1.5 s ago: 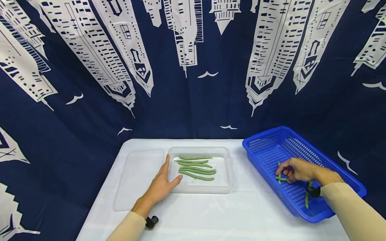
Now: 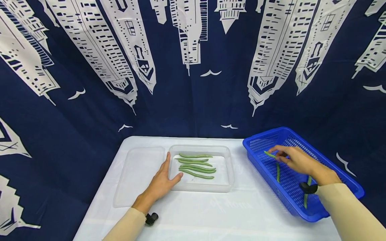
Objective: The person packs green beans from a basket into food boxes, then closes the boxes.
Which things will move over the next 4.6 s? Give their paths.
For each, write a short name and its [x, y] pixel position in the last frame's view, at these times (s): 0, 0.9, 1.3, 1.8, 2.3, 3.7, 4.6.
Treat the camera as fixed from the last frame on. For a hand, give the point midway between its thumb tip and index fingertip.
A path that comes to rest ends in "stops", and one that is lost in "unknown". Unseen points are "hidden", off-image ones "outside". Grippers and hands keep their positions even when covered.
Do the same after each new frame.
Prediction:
green bean: [276, 157] [259, 154] [251, 155] [236, 156] [222, 156] [197, 174] [198, 177]
right hand: [276, 156] [261, 154] [252, 155] [238, 155] [223, 156] [194, 169] [193, 172]

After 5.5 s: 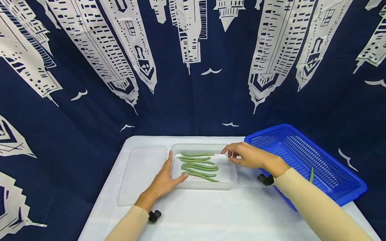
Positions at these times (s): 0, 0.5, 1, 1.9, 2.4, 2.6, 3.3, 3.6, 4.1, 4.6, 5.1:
green bean: [280, 171] [280, 171] [280, 171] [278, 170] [280, 174] [281, 174] [281, 168] [281, 165] [271, 156] [253, 151] [236, 155]
right hand: [229, 157] [254, 151] [273, 156] [276, 164] [277, 164] [277, 163] [273, 158] [272, 154] [264, 149] [250, 148] [235, 152]

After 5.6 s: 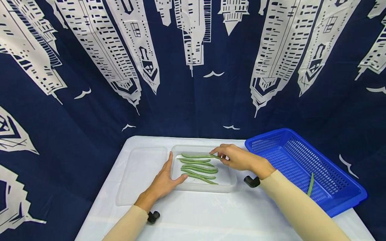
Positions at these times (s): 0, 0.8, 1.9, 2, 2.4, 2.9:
green bean: [222, 159] [212, 171] [200, 182] stops
right hand: [220, 157] [201, 168] [195, 173] [196, 173] [203, 171] [227, 164]

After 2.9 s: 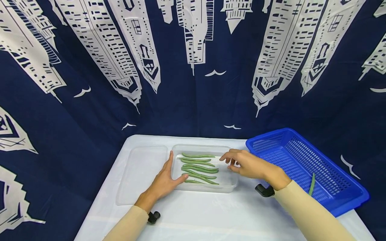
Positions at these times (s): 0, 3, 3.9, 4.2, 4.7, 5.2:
green bean: [312, 188] hidden [283, 177] [285, 180] [287, 176] [288, 162]

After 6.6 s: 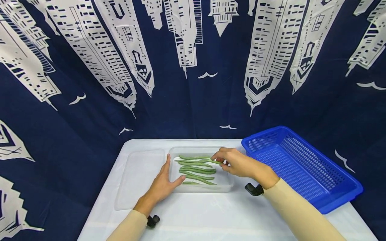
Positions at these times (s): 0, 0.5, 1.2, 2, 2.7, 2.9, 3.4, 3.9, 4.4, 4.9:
green bean: [219, 163] [201, 174] [199, 178] [199, 181] stops
right hand: [220, 163] [201, 173] [196, 176] [200, 169] [220, 160] [224, 159] [227, 160] stops

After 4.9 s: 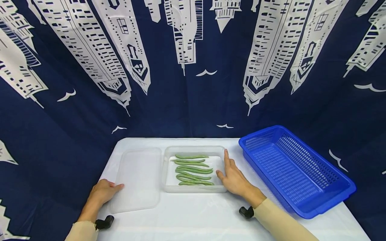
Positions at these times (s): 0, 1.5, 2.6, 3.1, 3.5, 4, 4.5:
translucent plastic box lid: [136, 179] [140, 151] [179, 150] [193, 157] stops
left hand: [122, 187] [132, 154] [169, 163] [182, 170] [185, 174] [178, 164] [170, 161]
right hand: [226, 159] [226, 159] [228, 152] [229, 142] [229, 147] [231, 149] [233, 152]

